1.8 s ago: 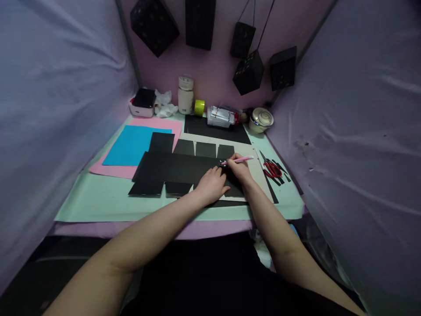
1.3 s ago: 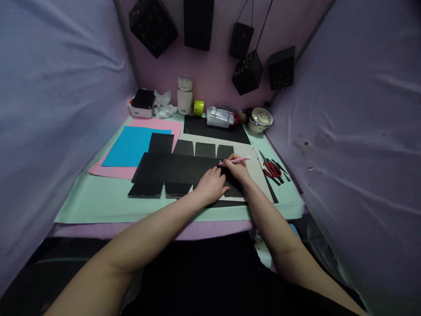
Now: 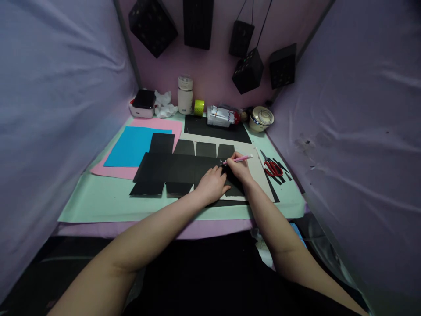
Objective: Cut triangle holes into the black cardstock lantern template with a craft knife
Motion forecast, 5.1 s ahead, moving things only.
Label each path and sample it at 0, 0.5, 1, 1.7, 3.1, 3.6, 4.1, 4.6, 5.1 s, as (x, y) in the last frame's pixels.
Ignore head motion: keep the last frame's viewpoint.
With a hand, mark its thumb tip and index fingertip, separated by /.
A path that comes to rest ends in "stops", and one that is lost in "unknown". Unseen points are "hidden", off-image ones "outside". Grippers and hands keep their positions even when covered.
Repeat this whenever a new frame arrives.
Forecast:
right hand: (229, 160)/(233, 162) (229, 159)/(233, 163) (226, 160)/(230, 164) (227, 160)/(229, 163) (229, 161)/(232, 163) (230, 160)/(233, 162) (229, 159)/(232, 163) (229, 154)/(226, 156) (225, 156)/(225, 157)

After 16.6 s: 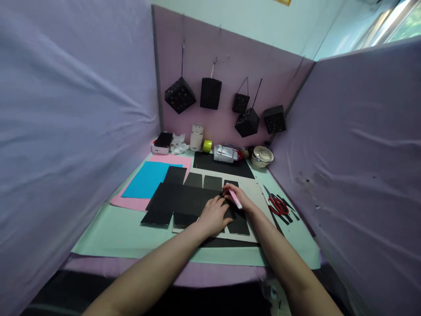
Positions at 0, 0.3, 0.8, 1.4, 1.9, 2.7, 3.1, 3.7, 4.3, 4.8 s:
pink craft knife: (235, 198) (235, 199) (235, 198) (246, 191) (260, 187) (245, 189) (250, 192) (243, 195) stops
left hand: (232, 220)/(230, 209) (232, 220)/(233, 208) (232, 220)/(233, 208) (233, 219)/(233, 211) (235, 222)/(236, 219) stops
right hand: (225, 197)/(223, 190) (225, 197)/(223, 192) (226, 195)/(226, 192) (238, 184)/(239, 182) (256, 181)/(257, 178) (235, 186)/(233, 189) (236, 190)/(236, 192) (233, 194)/(235, 198) stops

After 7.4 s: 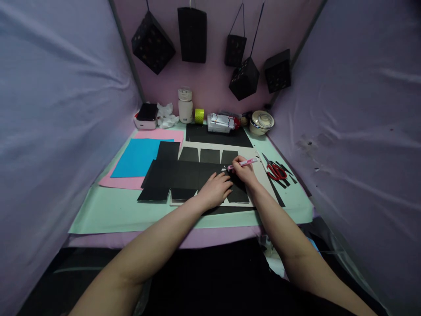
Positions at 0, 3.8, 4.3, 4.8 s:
left hand: (231, 190)/(233, 186) (145, 111)/(149, 119) (146, 113)/(149, 122) (138, 118)/(143, 125)

